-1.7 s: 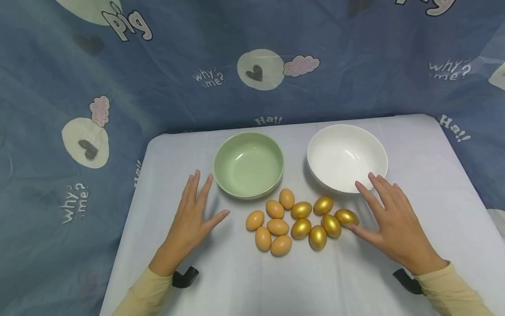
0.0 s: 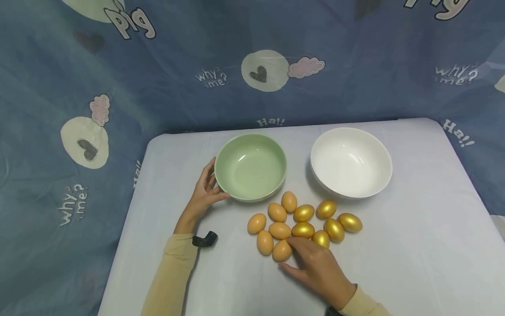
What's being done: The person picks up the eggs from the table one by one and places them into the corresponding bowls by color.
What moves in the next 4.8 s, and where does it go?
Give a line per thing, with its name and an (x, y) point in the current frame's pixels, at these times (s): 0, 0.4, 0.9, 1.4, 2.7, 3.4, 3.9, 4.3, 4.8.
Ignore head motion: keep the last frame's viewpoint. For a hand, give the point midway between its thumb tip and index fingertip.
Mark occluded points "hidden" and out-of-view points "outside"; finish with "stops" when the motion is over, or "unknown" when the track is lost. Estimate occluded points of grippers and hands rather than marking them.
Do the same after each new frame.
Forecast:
light brown egg: (282, 250) (280, 250) (281, 252) (281, 249) (260, 191) (243, 168) (236, 161) (230, 159) (227, 160)
right hand: (276, 252) (273, 250) (272, 251) (275, 248) (257, 192) (240, 167) (232, 159) (226, 159) (224, 158)

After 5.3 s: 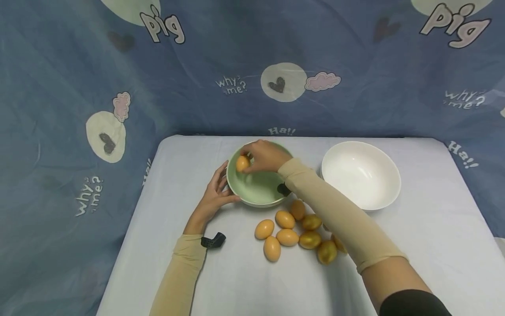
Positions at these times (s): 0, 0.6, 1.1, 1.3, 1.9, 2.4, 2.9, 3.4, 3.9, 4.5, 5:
light brown egg: (243, 164) (244, 167) (247, 169) (250, 166) (262, 169) (280, 174) stops
right hand: (234, 164) (234, 169) (236, 170) (237, 169) (240, 175) (246, 198) (256, 226) (264, 241) (265, 249) stops

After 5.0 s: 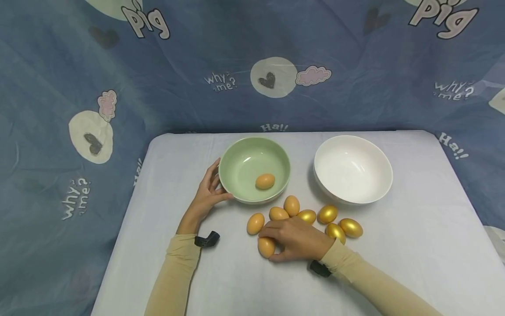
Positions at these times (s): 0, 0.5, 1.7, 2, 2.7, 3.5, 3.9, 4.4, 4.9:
light brown egg: (266, 247) (265, 244) (255, 214) (252, 200) (249, 176) (244, 161) (245, 162) (241, 161) (238, 165)
right hand: (257, 246) (255, 243) (246, 215) (244, 201) (241, 176) (235, 162) (236, 163) (232, 162) (230, 166)

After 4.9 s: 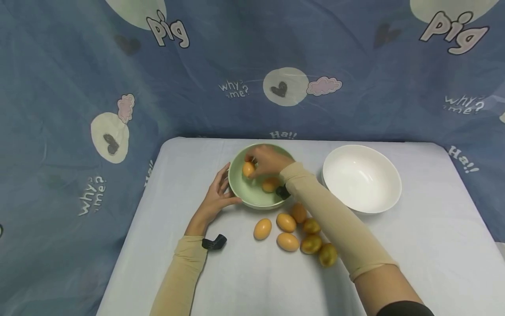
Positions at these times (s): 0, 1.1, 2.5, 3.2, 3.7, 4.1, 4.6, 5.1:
right hand: (239, 170) (239, 171) (270, 213) (278, 237) (277, 244) (277, 250) stops

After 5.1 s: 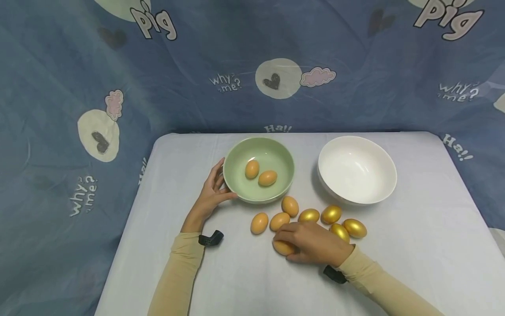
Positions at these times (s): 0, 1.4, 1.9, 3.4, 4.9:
light brown egg: (284, 246) (283, 228) (282, 215) (265, 170) (250, 151)
right hand: (274, 248) (273, 230) (271, 217) (255, 171) (240, 152)

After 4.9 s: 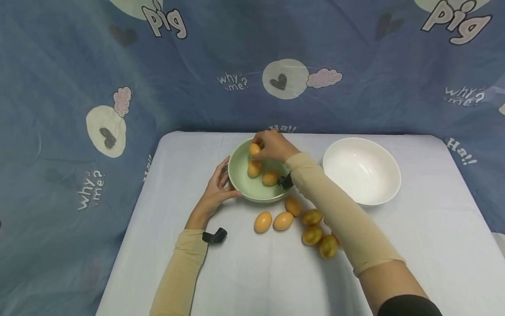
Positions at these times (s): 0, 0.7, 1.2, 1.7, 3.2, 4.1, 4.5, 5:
light brown egg: (256, 150) (257, 159) (256, 164) stops
right hand: (245, 151) (248, 158) (247, 159) (248, 168) (276, 219) (271, 229) stops

